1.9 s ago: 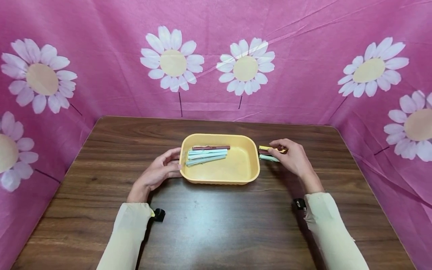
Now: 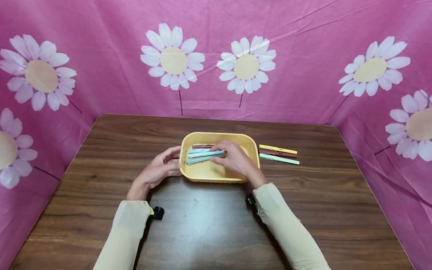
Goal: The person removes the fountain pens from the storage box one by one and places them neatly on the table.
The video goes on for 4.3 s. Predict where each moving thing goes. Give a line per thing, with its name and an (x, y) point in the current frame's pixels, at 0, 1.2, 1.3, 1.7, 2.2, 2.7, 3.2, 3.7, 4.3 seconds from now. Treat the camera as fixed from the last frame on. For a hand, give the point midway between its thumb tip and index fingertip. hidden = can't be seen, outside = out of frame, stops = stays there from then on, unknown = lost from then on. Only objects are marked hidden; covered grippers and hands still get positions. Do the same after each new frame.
grey-blue fountain pen: (205, 159) (204, 161) (204, 161) (206, 162) (207, 162) (207, 162) (208, 160) (213, 156) (221, 156)
right hand: (214, 156) (209, 163) (209, 163) (210, 165) (210, 164) (210, 164) (210, 162) (215, 159) (224, 158)

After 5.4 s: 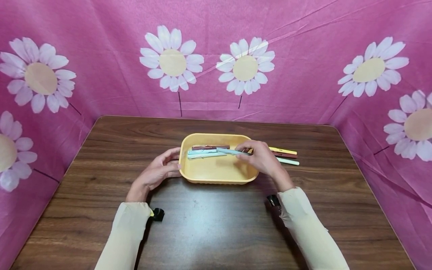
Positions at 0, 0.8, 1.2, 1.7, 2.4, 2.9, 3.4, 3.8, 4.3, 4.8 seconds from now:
grey-blue fountain pen: (235, 152) (249, 153) (254, 153) (258, 153) (269, 155) (275, 158) (277, 163) stops
right hand: (240, 155) (256, 154) (260, 154) (265, 154) (275, 156) (282, 159) (284, 165) (284, 166) (282, 165) (281, 164)

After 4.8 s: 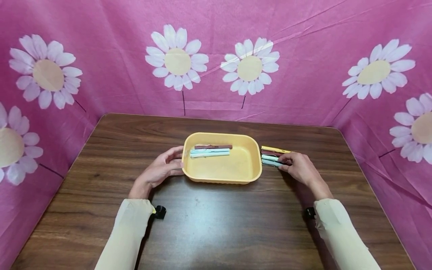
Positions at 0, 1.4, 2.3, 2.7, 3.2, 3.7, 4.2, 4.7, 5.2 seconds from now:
right hand: (284, 165) (244, 146) (223, 147) (217, 149) (212, 156) (212, 159) (212, 161) (213, 159) (218, 157)

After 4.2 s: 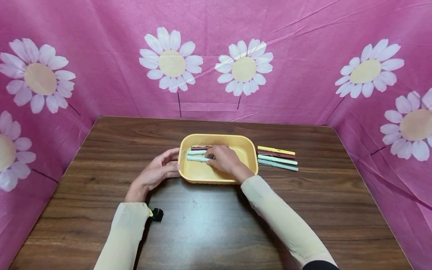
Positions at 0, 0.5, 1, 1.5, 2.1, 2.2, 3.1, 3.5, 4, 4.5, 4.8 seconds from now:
light blue fountain pen: (205, 159) (205, 158) (209, 156) (215, 151) (223, 148) (224, 147) (237, 146) (243, 147) (251, 149) (255, 148) (258, 148)
right hand: (209, 161) (209, 160) (214, 158) (221, 153) (230, 148) (231, 148) (244, 147) (250, 148) (258, 150) (262, 150) (264, 150)

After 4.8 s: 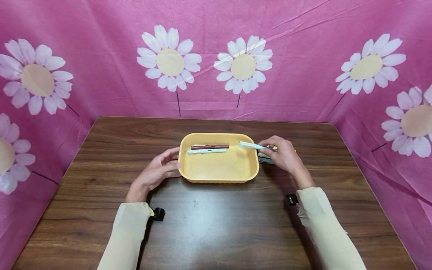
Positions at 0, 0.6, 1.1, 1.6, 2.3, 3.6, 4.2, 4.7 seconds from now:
light blue fountain pen: (258, 147) (260, 147) (266, 149) (272, 148) (278, 148) (276, 147) (271, 148) (271, 148)
right hand: (265, 149) (268, 149) (274, 149) (281, 146) (284, 145) (283, 144) (279, 137) (265, 135)

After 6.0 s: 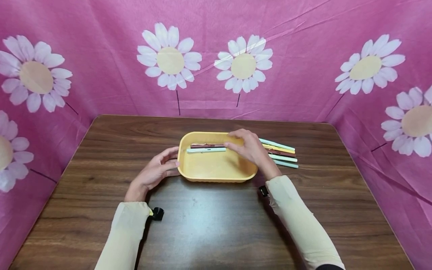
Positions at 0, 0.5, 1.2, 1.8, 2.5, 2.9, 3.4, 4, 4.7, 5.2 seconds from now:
pale mint fountain pen: (206, 150) (206, 150) (206, 150) (206, 150) (205, 152) (206, 153) (208, 150) (215, 144) (224, 142) (229, 142)
right hand: (231, 140) (222, 143) (213, 147) (209, 151) (209, 155) (211, 156) (213, 152) (222, 146) (232, 143) (237, 143)

